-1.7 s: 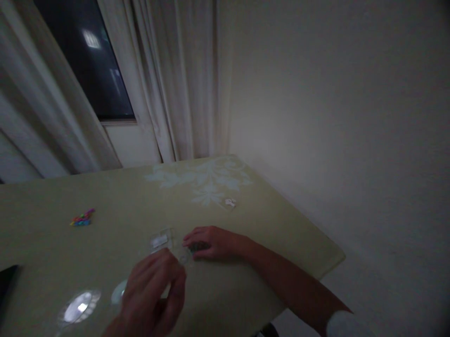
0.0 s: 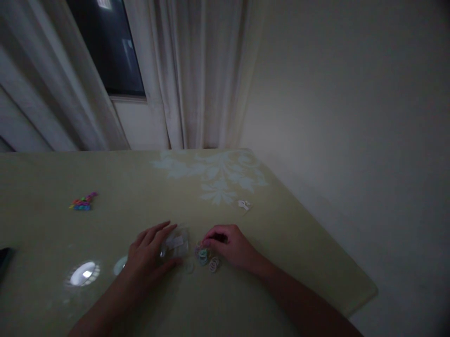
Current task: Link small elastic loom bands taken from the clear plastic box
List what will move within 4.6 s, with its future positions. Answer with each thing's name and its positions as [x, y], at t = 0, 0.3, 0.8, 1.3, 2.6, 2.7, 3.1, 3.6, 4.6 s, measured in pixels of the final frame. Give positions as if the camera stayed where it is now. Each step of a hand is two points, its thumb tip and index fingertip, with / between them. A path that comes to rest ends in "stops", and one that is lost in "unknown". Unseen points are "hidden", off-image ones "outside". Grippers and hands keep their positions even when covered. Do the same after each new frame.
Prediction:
bunch of mint green loom bands: [202, 255] [202, 255] [202, 255] [202, 255] hidden hidden [191, 254] [194, 254] [195, 257]
left hand: [176, 252]/[176, 227] [194, 261]/[196, 249] [187, 268]/[204, 256] [191, 267]/[203, 257] [193, 278]/[196, 278] [192, 275]/[197, 277] [185, 259]/[189, 263] [191, 263]/[193, 269] [196, 271]/[196, 272]
right hand: [201, 243]/[201, 245] [198, 249]/[200, 250] [208, 234]/[209, 238] [207, 238]/[208, 242] [207, 240]/[208, 242] [209, 238]/[208, 240] [211, 242]/[210, 244] [196, 266]/[193, 260] [200, 265]/[196, 262]

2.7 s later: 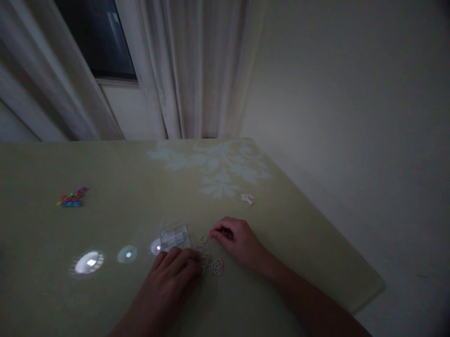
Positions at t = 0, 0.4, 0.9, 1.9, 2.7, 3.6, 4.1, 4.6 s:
bunch of mint green loom bands: hidden [194, 257] [197, 260] [198, 264] [198, 267] [197, 273] stops
left hand: [195, 272]/[200, 274] [187, 259]/[191, 262] [193, 265]/[196, 271] [199, 273]/[199, 275] [202, 276]/[198, 279] [201, 280]/[197, 282] [197, 284]/[200, 290] [197, 283]/[198, 289]
right hand: [212, 234]/[210, 237] [214, 238]/[213, 240] [200, 268]/[196, 262] [203, 268]/[199, 263] [204, 272]/[205, 270] [203, 281]/[205, 275] [205, 271]/[205, 271] [201, 292]/[205, 284]

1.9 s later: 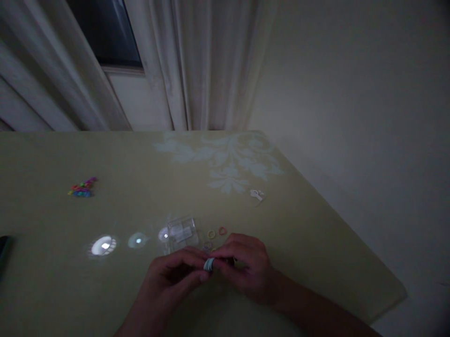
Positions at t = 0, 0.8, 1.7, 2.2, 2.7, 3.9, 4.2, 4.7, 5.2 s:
bunch of mint green loom bands: [209, 265] [209, 268] [209, 276] [210, 277] [209, 280] [185, 254] [181, 251] [189, 251] [201, 259]
left hand: [208, 271]/[208, 273] [211, 273]/[207, 276] [210, 278]/[206, 281] [206, 282]/[209, 289] [207, 282]/[207, 287] [190, 254]/[188, 254] [185, 251]/[181, 252] [191, 251]/[192, 251] [198, 261]/[210, 249]
right hand: [213, 266]/[208, 261] [213, 270]/[214, 268] [213, 280]/[214, 274] [214, 270]/[214, 269] [210, 291]/[215, 283] [206, 254]/[209, 255] [198, 269]/[201, 263] [209, 262]/[209, 258] [211, 263]/[213, 262]

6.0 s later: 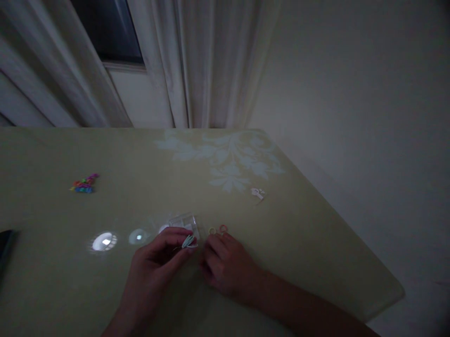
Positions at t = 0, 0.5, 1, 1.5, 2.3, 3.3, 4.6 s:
bunch of mint green loom bands: [188, 242] [194, 244] [201, 251] hidden hidden [177, 238] [177, 238]
bunch of pale pink loom bands: hidden hidden hidden [224, 261] [224, 261] [224, 262] [213, 258]
left hand: [192, 245]/[190, 245] [197, 251]/[196, 250] [203, 259]/[205, 256] [173, 241]/[180, 236] [163, 245]/[180, 242] [203, 259]/[216, 256] [210, 258]/[208, 259]
right hand: [199, 263]/[203, 262] [210, 253]/[210, 257] [208, 256]/[208, 258] [223, 232]/[218, 232] [220, 234]/[218, 234] [224, 267]/[224, 264] [214, 260]/[220, 256]

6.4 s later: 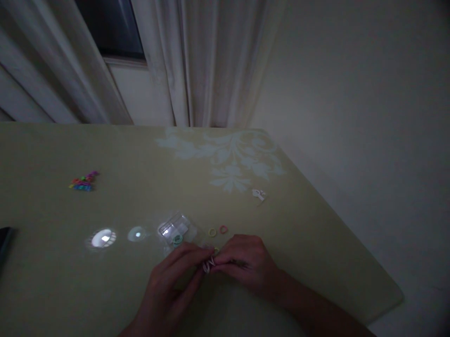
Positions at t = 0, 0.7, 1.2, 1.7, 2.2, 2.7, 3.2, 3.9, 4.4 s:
bunch of pale pink loom bands: [209, 265] [182, 242] [161, 222] [164, 225] [166, 228] [168, 231] stops
left hand: [201, 266]/[215, 254] [185, 243]/[182, 241] [160, 223]/[160, 219] [151, 243]/[174, 227] [153, 242]/[175, 225] [192, 260]/[208, 259] [186, 257]/[201, 256] [189, 258]/[201, 261] [193, 254]/[199, 254]
right hand: [211, 274]/[208, 271] [208, 252]/[207, 249] [217, 237]/[215, 234] [227, 225]/[223, 224] [222, 234]/[221, 233] [219, 254]/[219, 254] [222, 247]/[221, 247] [226, 239]/[227, 239] [223, 246]/[221, 244]

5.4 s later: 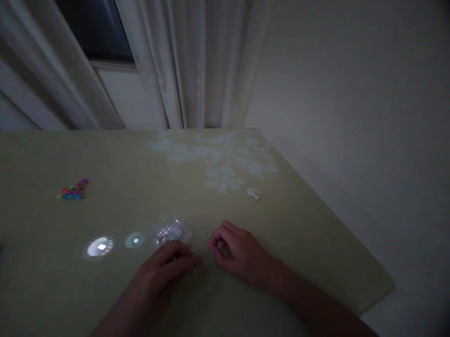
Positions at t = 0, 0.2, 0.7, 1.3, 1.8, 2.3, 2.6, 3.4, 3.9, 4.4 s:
bunch of purple loom bands: hidden hidden hidden [200, 260] [200, 265] [173, 221] [174, 223] [175, 226] stops
yellow loom band: [208, 234] [208, 234] [208, 234] [208, 234] [208, 234] [208, 234] [208, 234] [208, 241] [208, 245] [210, 250]
left hand: [184, 265]/[201, 263] [182, 267]/[205, 261] [180, 268]/[200, 266] [192, 263]/[201, 259] [192, 265]/[203, 258] [159, 238]/[176, 225] [165, 244]/[183, 227] [188, 269]/[206, 268] [189, 273]/[208, 265] [190, 261]/[199, 254]
right hand: [217, 252]/[213, 249] [216, 254]/[214, 251] [217, 255]/[212, 253] [208, 265]/[208, 262] [203, 267]/[206, 265] [211, 248]/[207, 244] [221, 238]/[218, 238] [209, 238]/[210, 236] [212, 238]/[213, 237] [210, 250]/[215, 253]

